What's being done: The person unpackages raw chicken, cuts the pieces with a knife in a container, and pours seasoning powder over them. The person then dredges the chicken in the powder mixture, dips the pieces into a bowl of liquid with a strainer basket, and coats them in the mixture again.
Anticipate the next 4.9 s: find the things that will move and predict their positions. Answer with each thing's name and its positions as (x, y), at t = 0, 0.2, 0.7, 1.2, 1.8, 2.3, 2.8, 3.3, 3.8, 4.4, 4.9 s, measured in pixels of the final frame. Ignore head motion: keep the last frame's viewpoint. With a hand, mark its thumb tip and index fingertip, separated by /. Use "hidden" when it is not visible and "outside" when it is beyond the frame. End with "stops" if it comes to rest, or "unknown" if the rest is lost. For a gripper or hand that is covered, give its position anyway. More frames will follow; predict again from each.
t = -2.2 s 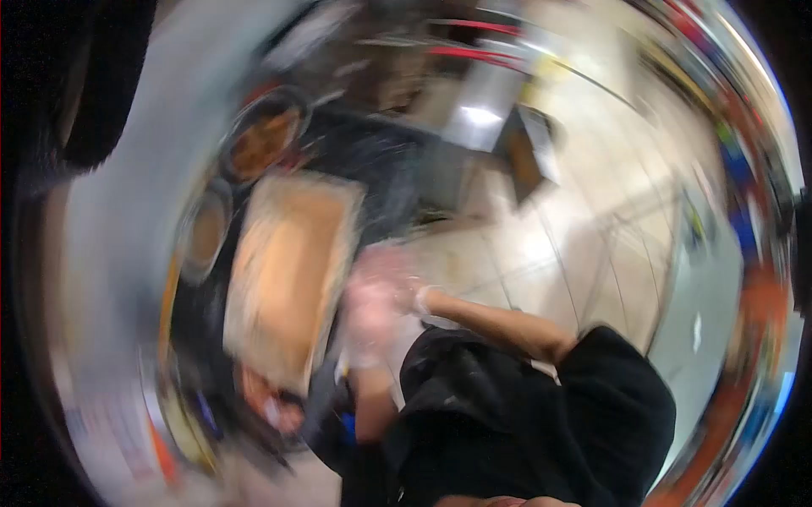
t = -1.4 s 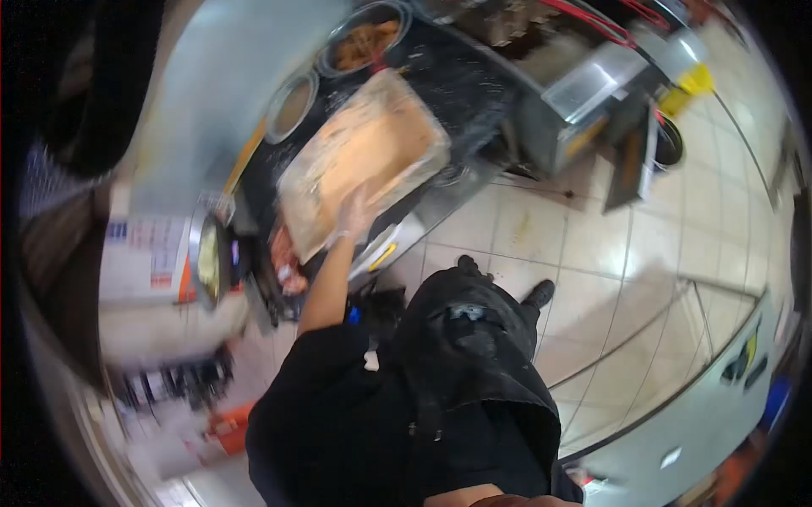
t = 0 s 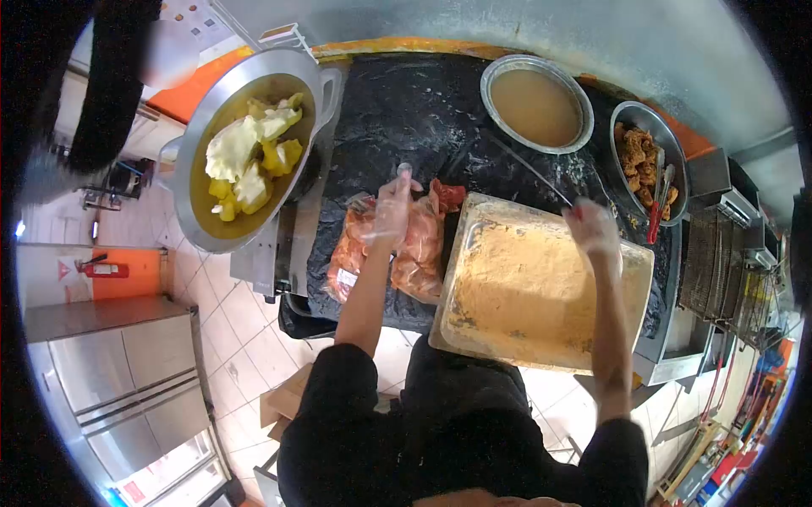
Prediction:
red-handled knife: (539, 177) (511, 173) (505, 186) stops
clear plastic bag of raw chicken: (420, 251) (420, 251) (385, 288) (404, 280) (427, 223) (560, 263) (590, 306) (567, 272) (563, 274) (561, 266) (566, 275)
small red piece of raw chicken: (447, 195) (447, 195) (410, 188) (453, 236) (499, 292) stops
left hand: (408, 172)/(418, 193) (386, 201)/(390, 203) (356, 268)/(364, 272) (365, 235)/(384, 251) (392, 234)/(388, 209) (560, 235)/(553, 230) (670, 276)/(659, 257) (591, 311)/(581, 293) (569, 262)/(553, 255) (591, 286)/(573, 263) (591, 285)/(580, 278)
right hand: (571, 211)/(579, 219) (541, 184)/(547, 182) (419, 201)/(418, 201) (397, 296)/(397, 257) (466, 224)/(470, 206) (608, 290)/(603, 269) (600, 267)/(604, 252) (581, 243)/(563, 239) (617, 270)/(612, 252) (587, 268)/(583, 257) (601, 274)/(597, 264)

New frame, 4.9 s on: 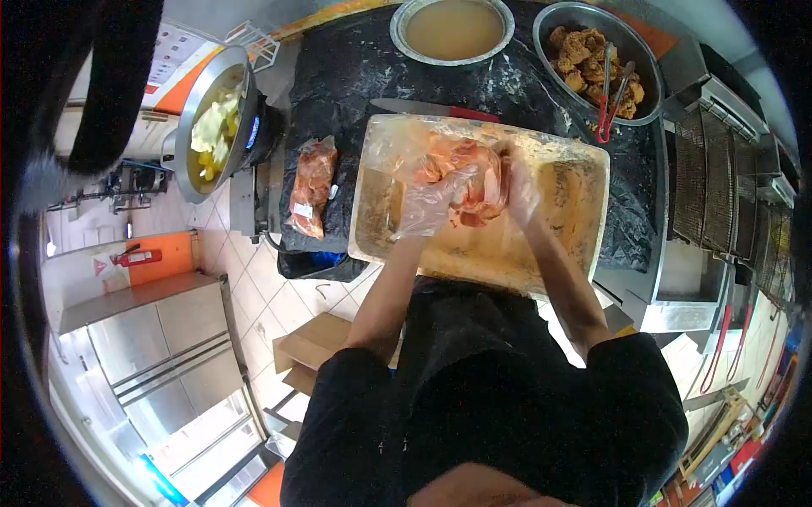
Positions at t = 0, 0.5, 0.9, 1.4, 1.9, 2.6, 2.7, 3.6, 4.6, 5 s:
red-handled knife: (435, 109) (435, 109) (435, 109) (435, 109) (435, 109) (435, 109) (435, 109) (435, 109) (502, 154) (513, 237)
clear plastic bag of raw chicken: (450, 170) (455, 156) (452, 166) (466, 191) (451, 190) (455, 181) (456, 179) (448, 174) (446, 184) (446, 186)
left hand: (468, 174)/(461, 169) (468, 140)/(463, 141) (426, 137)/(435, 139) (447, 177)/(437, 170) (483, 230)/(470, 222) (474, 207)/(449, 195) (470, 211)/(443, 197) (469, 206)/(460, 190) (484, 238)/(470, 214) (485, 247)/(473, 220)
right hand: (495, 165)/(493, 156) (467, 203)/(478, 160) (510, 194)/(492, 155) (502, 209)/(504, 190) (481, 224)/(475, 200) (479, 191)/(482, 185) (483, 182)/(485, 181) (514, 113)/(521, 114) (552, 211)/(558, 205) (552, 273)/(567, 282)

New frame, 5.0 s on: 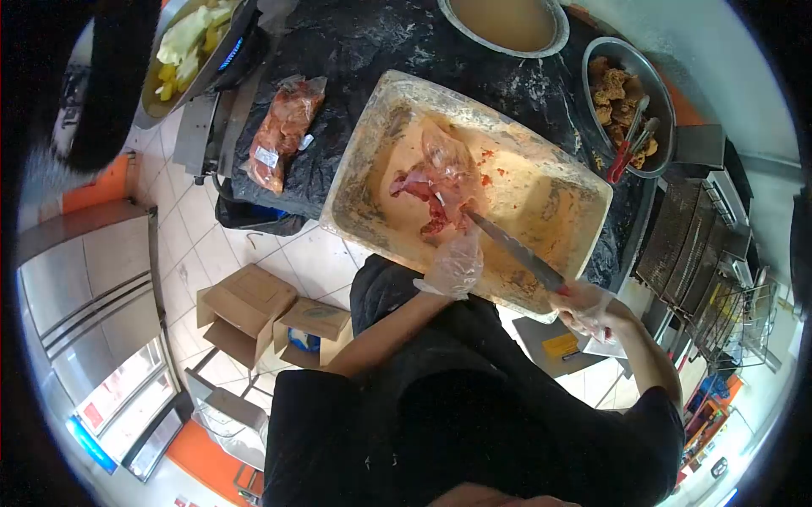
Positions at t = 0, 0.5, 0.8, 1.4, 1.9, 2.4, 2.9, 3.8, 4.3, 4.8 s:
red-handled knife: (523, 257) (501, 232) (497, 231) (519, 225) (523, 214) (588, 113) (515, 111) (532, 120) stops
clear plastic bag of raw chicken: (450, 175) (454, 170) (460, 173) (474, 176) (462, 138) (463, 167) (469, 164) (507, 131) (531, 193) (233, 140)
left hand: (476, 251)/(471, 220) (476, 237)/(479, 221) (467, 237)/(469, 228) (435, 108)/(432, 104) (436, 125)/(462, 121) (443, 151)/(460, 150) (453, 167)/(444, 137) (458, 202)/(429, 152) (466, 169)/(474, 158) (195, 206)/(193, 200)
right hand: (551, 301)/(562, 312) (509, 284)/(513, 284) (506, 274)/(509, 275) (521, 277)/(519, 270) (513, 258)/(523, 256) (584, 187)/(578, 186) (553, 131)/(554, 119) (537, 128)/(530, 104) (578, 192)/(576, 180) (251, 134)/(263, 112)

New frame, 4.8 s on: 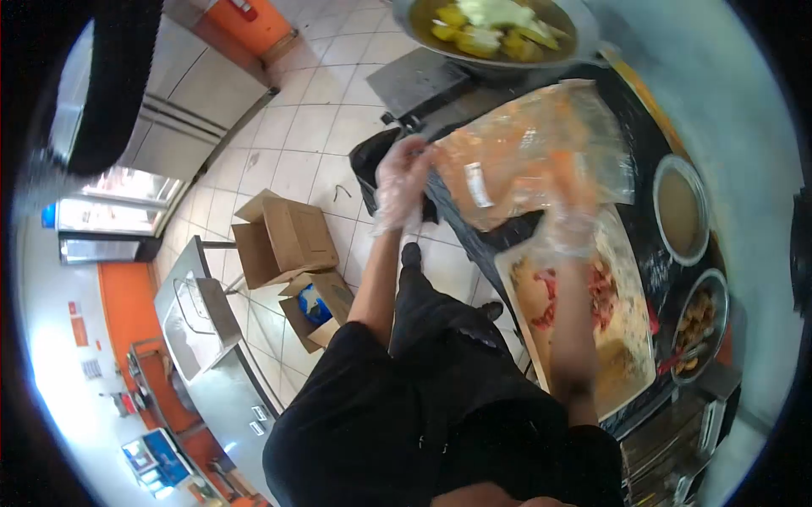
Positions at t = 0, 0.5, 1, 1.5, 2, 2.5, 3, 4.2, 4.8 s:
red-handled knife: (651, 314) (651, 314) (651, 314) (632, 281) (659, 291) (641, 244) (572, 187) (634, 228) (644, 265)
clear plastic bag of raw chicken: (527, 155) (381, 156) hidden hidden hidden hidden hidden hidden hidden
clear plastic bag of raw chicken: (497, 161) (497, 161) (497, 161) (504, 163) (466, 143) (548, 164) (578, 188) (559, 171) (554, 179)
left hand: (428, 152)/(427, 145) (362, 178)/(365, 186) (456, 131)/(457, 124) (568, 175)/(555, 169) (509, 120)/(504, 116) (604, 127)/(604, 124) (603, 195)/(619, 198) (575, 97)/(573, 127) (570, 96)/(574, 123)
right hand: (553, 173)/(562, 163) (372, 178)/(388, 171) (527, 230)/(552, 207) (653, 309)/(654, 307) (678, 319)/(682, 309) (647, 291)/(642, 283) (561, 219)/(553, 225) (649, 242)/(649, 243) (579, 218)/(576, 206)

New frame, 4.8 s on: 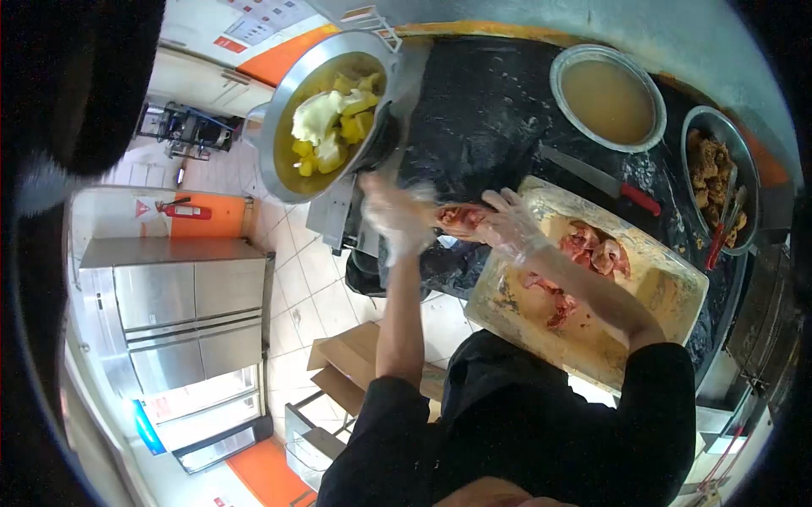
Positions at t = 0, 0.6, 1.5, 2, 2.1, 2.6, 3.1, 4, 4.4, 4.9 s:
clear plastic bag of raw chicken: (450, 219) (400, 219) (594, 279) (623, 304) (626, 306) (547, 262) (360, 285) (393, 252) stops
teal plastic lid: hidden hidden hidden hidden hidden hidden hidden (408, 191) (409, 186) (406, 169)
translucent storage box with yellow handle: hidden hidden hidden hidden hidden hidden hidden (405, 218) (405, 218) (424, 200)
left hand: (374, 176)/(402, 185) (377, 256)/(400, 228) (619, 309)/(603, 304) (698, 345)/(679, 336) (701, 342)/(682, 336) (475, 246)/(497, 253) (353, 294)/(351, 303) (387, 308)/(393, 307) (407, 272)/(410, 269) (428, 213)/(422, 206)
right hand: (490, 235)/(480, 227) (343, 175)/(343, 179) (623, 277)/(629, 261) (650, 287)/(662, 263) (654, 291)/(663, 266) (572, 257)/(561, 234) (357, 291)/(356, 280) (438, 231)/(434, 216) (434, 213)/(431, 199) (424, 194)/(423, 179)

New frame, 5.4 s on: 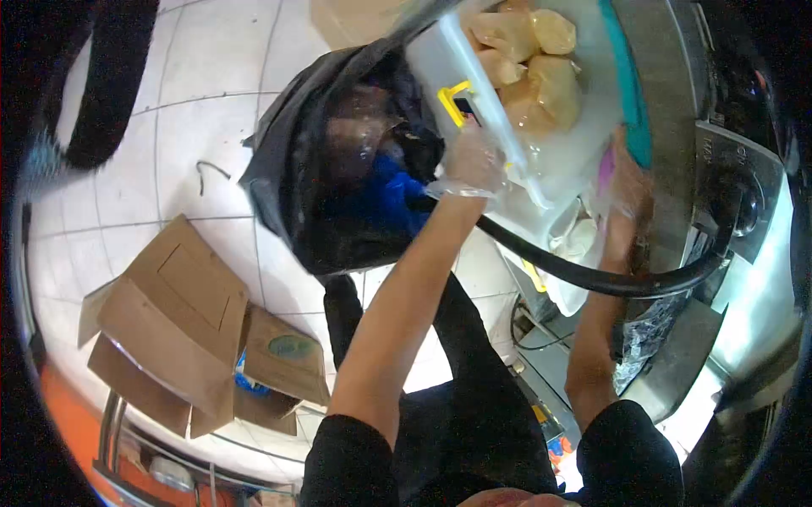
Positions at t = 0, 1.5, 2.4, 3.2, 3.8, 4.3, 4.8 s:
red-handled knife: (723, 421) (723, 421) (723, 421) (685, 288) (737, 379) (740, 373) (721, 381)
teal plastic lid: (627, 76) (602, 91) hidden hidden hidden hidden hidden
small bag of tan seasoning powder: hidden (525, 111) outside (728, 344) (732, 358) (731, 380) (730, 376)
left hand: (502, 186)/(487, 153) (410, 268)/(407, 253) outside (739, 362)/(743, 356) (747, 350)/(747, 347) (735, 369)/(737, 369) (734, 368)/(735, 368)
right hand: (596, 152)/(620, 133) (519, 122)/(527, 115) outside (673, 303)/(674, 299) (720, 391)/(710, 383) (722, 383)/(706, 382) (696, 397)/(694, 381)

